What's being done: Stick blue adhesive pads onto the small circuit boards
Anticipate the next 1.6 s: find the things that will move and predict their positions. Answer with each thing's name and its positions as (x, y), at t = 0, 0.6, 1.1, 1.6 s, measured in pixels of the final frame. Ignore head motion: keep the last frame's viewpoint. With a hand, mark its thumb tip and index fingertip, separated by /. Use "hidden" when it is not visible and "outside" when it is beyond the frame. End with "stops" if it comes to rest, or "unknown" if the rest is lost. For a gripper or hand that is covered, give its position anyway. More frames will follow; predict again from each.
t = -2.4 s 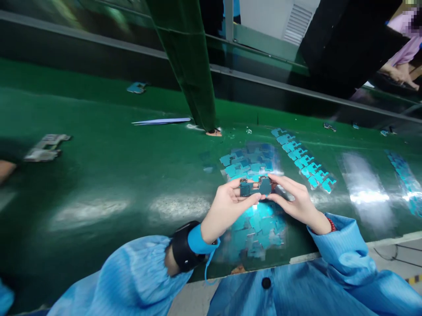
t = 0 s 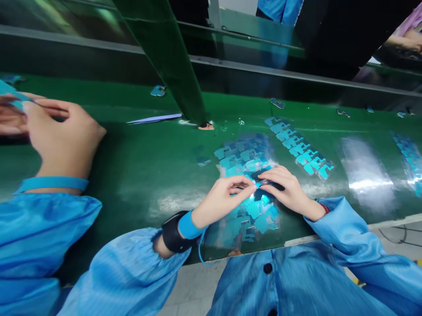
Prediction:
small circuit board with blue pads: (260, 184) (251, 185) (250, 188) (271, 186)
left hand: (258, 188)/(255, 191) (255, 183)/(254, 176) (250, 178)/(249, 175) (247, 184)/(251, 179)
right hand: (262, 188)/(257, 181) (256, 196)/(249, 183) (271, 198)/(260, 196) (274, 186)/(271, 175)

